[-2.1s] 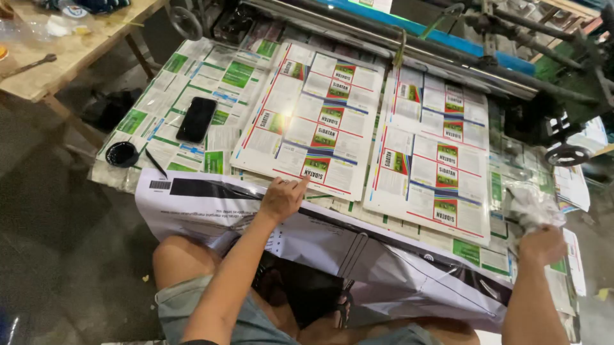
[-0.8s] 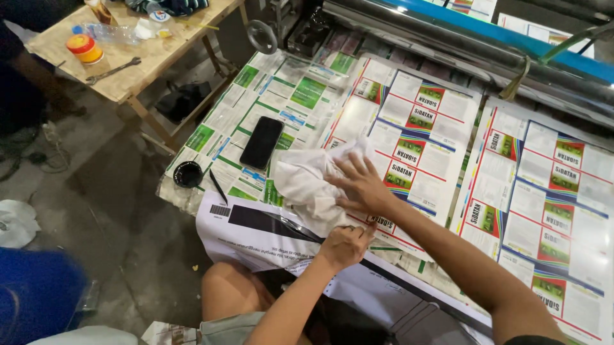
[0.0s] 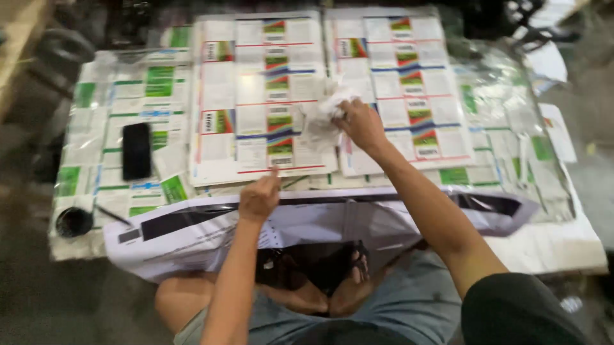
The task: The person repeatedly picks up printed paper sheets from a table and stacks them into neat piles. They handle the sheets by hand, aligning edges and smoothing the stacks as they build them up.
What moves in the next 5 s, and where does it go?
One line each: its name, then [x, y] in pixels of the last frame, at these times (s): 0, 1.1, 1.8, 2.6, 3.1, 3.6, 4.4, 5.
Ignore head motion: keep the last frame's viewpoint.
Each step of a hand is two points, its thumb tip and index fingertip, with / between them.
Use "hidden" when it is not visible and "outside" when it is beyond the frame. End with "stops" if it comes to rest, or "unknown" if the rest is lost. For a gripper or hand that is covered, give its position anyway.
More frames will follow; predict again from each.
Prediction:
white cloth rag: [326, 113] [521, 154] stops
printed label sheet: [259, 96] [267, 101] [267, 106] [268, 61] [277, 37] [277, 37] hidden hidden
printed label sheet: hidden hidden hidden [307, 175] [307, 175] [307, 175] [307, 175] [293, 164]
printed label sheet: [398, 91] [402, 91] [411, 90] [412, 92] [416, 91] [415, 89] [404, 68] [416, 35]
printed label sheet: hidden hidden hidden hidden hidden hidden [408, 149] [412, 108]
left hand: [275, 181]/[277, 168] [272, 170]/[274, 170] [273, 175]/[277, 168] [275, 121]/[280, 115] [283, 191]/[272, 168] [276, 186]/[274, 172] [272, 182]/[271, 174] [265, 166]/[264, 165]
right hand: [336, 122]/[341, 109] [407, 169]/[397, 158] [406, 174]/[402, 160] [406, 168]/[403, 153] [423, 156]/[420, 138] [395, 166]/[400, 142] [383, 138]/[390, 111] [415, 159]/[416, 157]

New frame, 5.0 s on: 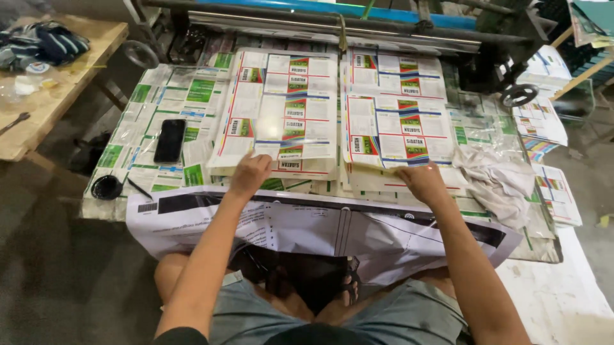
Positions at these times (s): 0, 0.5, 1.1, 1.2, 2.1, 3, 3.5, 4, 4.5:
printed label sheet: [280, 110] [283, 108] [277, 84] [278, 81] [295, 45] [295, 45] hidden hidden hidden
printed label sheet: hidden hidden [286, 117] [286, 117] [286, 117] [286, 117] [300, 90] [303, 103] [287, 101]
printed label sheet: [398, 132] [396, 127] [393, 120] [391, 118] [396, 108] [403, 87] [401, 67] [401, 67] hidden
printed label sheet: hidden hidden hidden hidden hidden [405, 152] [405, 152] [402, 128] [406, 123]
left hand: [269, 164]/[267, 163] [271, 180]/[275, 171] [272, 152]/[275, 146] [273, 148]/[277, 141] [281, 189]/[278, 171] [275, 180]/[274, 168] [271, 170]/[268, 170] [269, 166]/[269, 161] [270, 174]/[272, 168]
right hand: [398, 175]/[400, 175] [391, 191]/[388, 175] [394, 188]/[394, 171] [393, 187]/[394, 171] [378, 186]/[384, 164] [376, 155]/[385, 133] [383, 202]/[384, 167] [388, 188]/[386, 179] [394, 192]/[386, 178]

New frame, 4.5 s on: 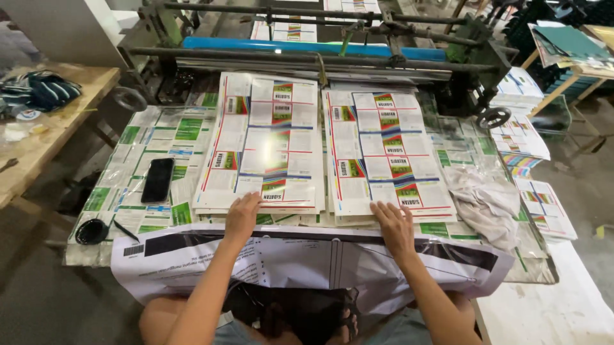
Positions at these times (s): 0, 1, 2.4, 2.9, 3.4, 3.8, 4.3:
printed label sheet: [263, 139] [259, 110] [267, 81] hidden hidden hidden hidden
printed label sheet: hidden [238, 137] [238, 137] [238, 137] [249, 146] [266, 130] [267, 117]
printed label sheet: [384, 151] [372, 140] [373, 126] [370, 115] [371, 100] [371, 100] hidden
printed label sheet: hidden hidden [382, 190] [382, 190] [379, 172] [383, 155] [381, 143]
left hand: [258, 205]/[260, 198] [262, 165]/[269, 158] [280, 208]/[274, 198] [274, 210]/[275, 199] [264, 207]/[269, 198] [272, 189]/[277, 182] [275, 177]/[279, 168]
right hand: [383, 217]/[373, 203] [376, 211]/[375, 203] [375, 179]/[367, 169] [363, 180]/[363, 157] [374, 222]/[369, 207] [383, 216]/[380, 203] [382, 214]/[379, 200]

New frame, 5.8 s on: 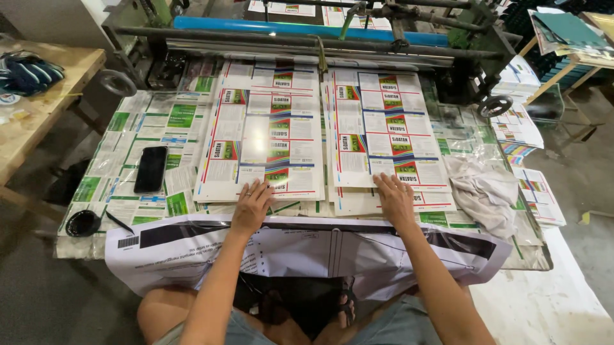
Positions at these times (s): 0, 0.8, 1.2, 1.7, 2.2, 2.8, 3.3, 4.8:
printed label sheet: [264, 140] [259, 124] [259, 131] [265, 135] [259, 133] [261, 108] [270, 99] hidden
printed label sheet: [384, 128] [379, 108] [378, 93] [378, 93] [378, 93] hidden hidden hidden
printed label sheet: [393, 202] [393, 202] [393, 202] [391, 160] [386, 145] [384, 133] [383, 135] [374, 105]
left hand: [272, 199]/[271, 188] [269, 198]/[268, 192] [266, 196]/[265, 190] [260, 169]/[259, 165] [263, 192]/[273, 181] [269, 166]/[279, 157] [275, 187]/[277, 175] [275, 202]/[271, 188]
right hand: [379, 189]/[375, 176] [376, 161]/[371, 150] [369, 202]/[372, 171] [384, 204]/[381, 194] [379, 208]/[377, 194] [380, 205]/[378, 190] [386, 194]/[378, 185] [402, 160]/[407, 140]

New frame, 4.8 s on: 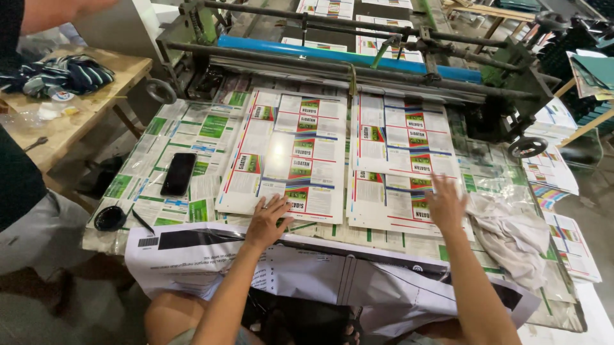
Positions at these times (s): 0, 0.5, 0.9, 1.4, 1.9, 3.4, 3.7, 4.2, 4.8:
white cloth rag: [508, 238] [534, 255] [527, 247] stops
printed label sheet: [288, 151] [288, 151] [285, 155] [288, 153] [296, 151] [311, 106] [311, 106] [311, 106] hidden
printed label sheet: [405, 136] [403, 120] [403, 120] hidden hidden hidden hidden hidden hidden
printed label sheet: [405, 201] [405, 201] [405, 180] [406, 171] [417, 172] [417, 168] [416, 173] [416, 152] [407, 140]
left hand: [292, 219]/[291, 205] [286, 214]/[287, 209] [284, 205]/[282, 203] [286, 197]/[280, 198] [288, 209]/[295, 201] [300, 215]/[299, 198] [297, 220]/[295, 201] [297, 218]/[295, 201] [293, 217]/[292, 206]
right hand: [426, 192]/[433, 172] [470, 219]/[497, 207] [402, 232]/[394, 214] [415, 230]/[405, 220] [409, 236]/[408, 224] [417, 225]/[414, 215] [405, 233]/[403, 221] [406, 213]/[404, 201] [403, 191]/[402, 178]

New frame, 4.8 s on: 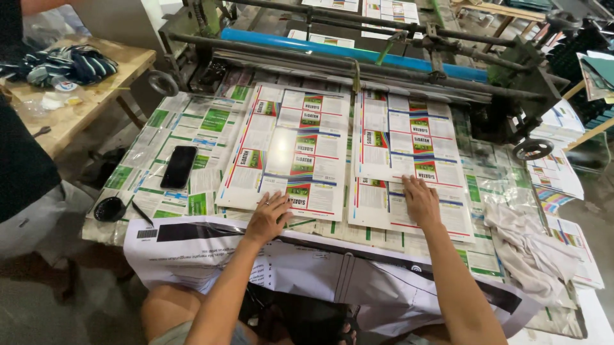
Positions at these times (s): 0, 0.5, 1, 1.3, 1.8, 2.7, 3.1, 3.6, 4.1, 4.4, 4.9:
printed label sheet: [290, 149] [290, 149] [272, 170] [265, 168] [286, 157] [307, 120] [307, 109] [307, 94] [307, 94] [307, 94] hidden
printed label sheet: [408, 139] [400, 125] [400, 125] [400, 125] hidden hidden hidden hidden hidden hidden hidden
printed label sheet: [408, 208] [408, 208] [395, 188] [389, 185] [413, 180] [427, 153] [423, 151] [415, 173] [412, 158] [412, 144] [413, 133]
left hand: [290, 215]/[290, 203] [289, 216]/[287, 209] [285, 211]/[288, 207] [287, 199]/[283, 197] [289, 205]/[289, 197] [295, 174]/[295, 169] [299, 168]/[301, 162] [296, 219]/[293, 205] [294, 218]/[292, 203] stops
right hand: [404, 191]/[403, 177] [400, 240]/[395, 216] [409, 226]/[404, 220] [413, 220]/[411, 217] [407, 229]/[408, 218] [405, 228]/[405, 216] [405, 227]/[405, 213] [407, 232]/[402, 217] [406, 215]/[403, 201] [408, 201]/[405, 188] [392, 212]/[396, 192]

